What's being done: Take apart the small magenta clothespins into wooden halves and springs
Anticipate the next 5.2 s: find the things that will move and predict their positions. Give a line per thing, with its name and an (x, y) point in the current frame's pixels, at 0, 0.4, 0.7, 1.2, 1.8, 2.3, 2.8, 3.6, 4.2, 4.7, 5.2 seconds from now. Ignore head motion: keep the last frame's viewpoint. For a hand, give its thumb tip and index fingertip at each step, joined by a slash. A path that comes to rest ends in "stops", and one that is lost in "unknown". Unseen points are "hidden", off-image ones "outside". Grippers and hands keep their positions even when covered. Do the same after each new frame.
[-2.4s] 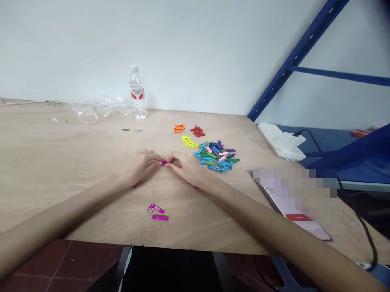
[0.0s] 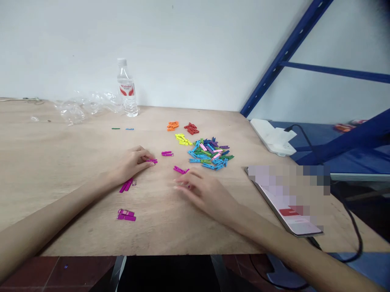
magenta clothespin: (179, 170) (179, 170) (173, 182) (171, 183) (172, 184) (171, 184) (171, 182) (168, 187) (172, 191) (170, 181) (171, 181)
left hand: (153, 162)/(154, 161) (156, 160)/(157, 158) (176, 190)/(172, 182) (168, 183)/(167, 182) (167, 181)/(171, 180) (170, 183)/(172, 182) (166, 184)/(171, 181) (167, 180)/(167, 184) (172, 184)/(169, 189) (170, 178)/(169, 178) (171, 178)/(171, 177)
right hand: (179, 188)/(176, 185) (187, 182)/(187, 170) (178, 181)/(178, 180) (178, 184)/(176, 181) (178, 182)/(172, 184) (178, 183)/(175, 185) (180, 182)/(176, 184) (176, 184)/(170, 187) (188, 162)/(187, 168) (174, 182)/(171, 181) (174, 182)/(173, 180)

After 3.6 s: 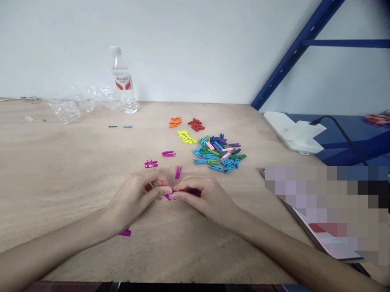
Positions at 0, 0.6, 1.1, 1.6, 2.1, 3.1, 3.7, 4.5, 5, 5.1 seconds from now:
magenta clothespin halves with spring: (120, 193) (120, 193) (120, 193) (120, 193) (120, 193) (120, 193) (120, 193) (149, 182) (144, 193) (138, 191)
magenta clothespin: (169, 194) (174, 200) (170, 187) (172, 187) (183, 170) (197, 165) (191, 164) stops
left hand: (167, 187)/(167, 192) (173, 193)/(170, 197) (170, 185)/(169, 184) (172, 184)/(171, 184) (188, 166)/(183, 164) (200, 163)/(200, 156) (140, 161)/(141, 157) (137, 174)/(142, 171) (151, 159)/(154, 156) (142, 160)/(146, 156)
right hand: (177, 191)/(171, 194) (192, 166)/(190, 172) (175, 190)/(172, 188) (176, 189)/(174, 187) (188, 171)/(196, 163) (213, 211)/(200, 198) (189, 208)/(181, 191) (158, 183)/(148, 183) (151, 194)/(145, 196) (144, 192)/(138, 194)

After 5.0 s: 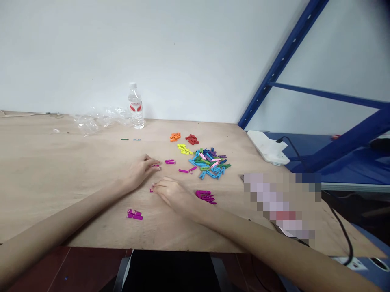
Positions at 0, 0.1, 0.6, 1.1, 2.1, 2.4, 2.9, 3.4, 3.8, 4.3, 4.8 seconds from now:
magenta clothespin halves with spring: (152, 190) (147, 188) (137, 185) stops
magenta clothespin: hidden hidden hidden (200, 197) (174, 184) (175, 183) (174, 181) (174, 182) (175, 186) (175, 184) (172, 182)
magenta clothespin: hidden hidden hidden hidden (182, 186) (184, 199) stops
magenta clothespin: (203, 194) (203, 194) (204, 195) (205, 195) (189, 207) stops
magenta clothespin: (206, 197) (206, 197) (207, 198) (207, 200) (196, 213) stops
left hand: (157, 165)/(159, 163) (150, 165)/(153, 163) (121, 174)/(126, 172) (186, 202)/(188, 202) (171, 184)/(171, 185) (173, 186)/(171, 188) (177, 186)/(175, 180) (176, 189)/(179, 176) (177, 192)/(183, 181) (176, 189)/(181, 180) (175, 183)/(174, 182)
right hand: (157, 191)/(152, 193) (152, 189)/(147, 192) (154, 181)/(148, 181) (206, 200)/(200, 192) (182, 190)/(178, 184) (180, 183)/(176, 185) (181, 183)/(175, 185) (181, 185)/(177, 191) (181, 191)/(182, 194) (181, 187)/(182, 193) (179, 187)/(173, 187)

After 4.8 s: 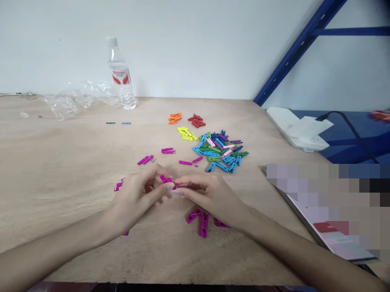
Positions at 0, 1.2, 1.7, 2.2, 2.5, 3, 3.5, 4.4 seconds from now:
magenta clothespin: (169, 182) (125, 174) (121, 171) (123, 181) (124, 182) (140, 176) hidden hidden
magenta clothespin: (185, 207) (185, 207) (185, 207) (185, 207) (185, 207) (185, 207) (185, 207) (171, 183)
small metal spring: (176, 186) (172, 191) (138, 172) (138, 174) (142, 174) stops
left hand: (172, 184)/(172, 181) (133, 175)/(132, 178) (129, 173)/(128, 174) (121, 180)/(126, 174) (120, 184)/(125, 172) (140, 176)/(141, 172) (165, 205)/(171, 198) (175, 193)/(175, 183)
right hand: (178, 188)/(171, 187) (178, 197)/(170, 196) (144, 177)/(138, 177) (141, 177)/(135, 174) (182, 184)/(176, 181) (220, 207)/(211, 201) (204, 237)/(195, 214) (181, 186)/(182, 195)

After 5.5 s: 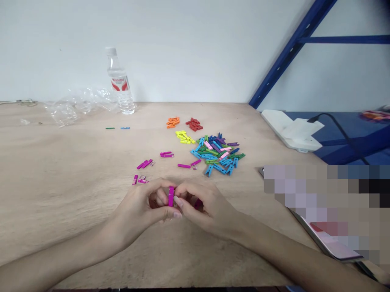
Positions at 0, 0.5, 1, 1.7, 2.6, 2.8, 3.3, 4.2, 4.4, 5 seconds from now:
magenta clothespin: (171, 196) (171, 197) (175, 196) (169, 194) (164, 184) (152, 169) (143, 169) (151, 165) hidden hidden
left hand: (179, 208)/(177, 201) (175, 208)/(171, 206) (173, 207)/(182, 197) (174, 193)/(176, 200) (168, 179)/(164, 183) (157, 160)/(156, 166) (148, 158)/(149, 165) (157, 164)/(162, 163) (168, 172)/(176, 169) (181, 160)/(183, 161)
right hand: (179, 199)/(178, 206) (180, 205)/(177, 203) (182, 199)/(185, 202) (178, 196)/(182, 201) (176, 191)/(176, 196) (178, 188)/(177, 195) (180, 186)/(185, 193) (199, 168)/(201, 170) (200, 168)/(201, 170) (191, 171)/(191, 172)

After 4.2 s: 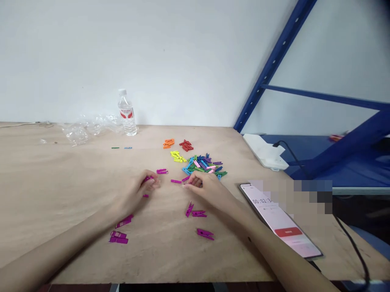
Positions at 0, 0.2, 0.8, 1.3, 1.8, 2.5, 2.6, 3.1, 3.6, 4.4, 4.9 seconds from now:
magenta clothespin: (149, 179) hidden hidden hidden (183, 182) (183, 190) (184, 191) (182, 192) (182, 192) hidden hidden
magenta clothespin: (190, 209) (190, 209) (190, 209) (190, 209) (190, 209) (190, 209) (190, 209) (189, 209) (174, 213) (166, 194) (167, 194)
left hand: (154, 179)/(157, 178) (162, 185)/(169, 183) (174, 176)/(175, 177) (185, 189)/(185, 188) (187, 185)/(188, 183) (186, 189)/(190, 193) (186, 191)/(190, 195) (180, 199)/(182, 197) (173, 212)/(173, 212) (158, 198)/(157, 199) (159, 198)/(157, 201)
right hand: (187, 182)/(189, 184) (188, 183)/(189, 185) (181, 185)/(181, 186) (195, 190)/(196, 193) (193, 186)/(196, 189) (191, 194)/(189, 199) (191, 195)/(190, 199) (193, 203)/(186, 202) (179, 209)/(181, 217) (168, 193)/(164, 184) (169, 196)/(166, 184)

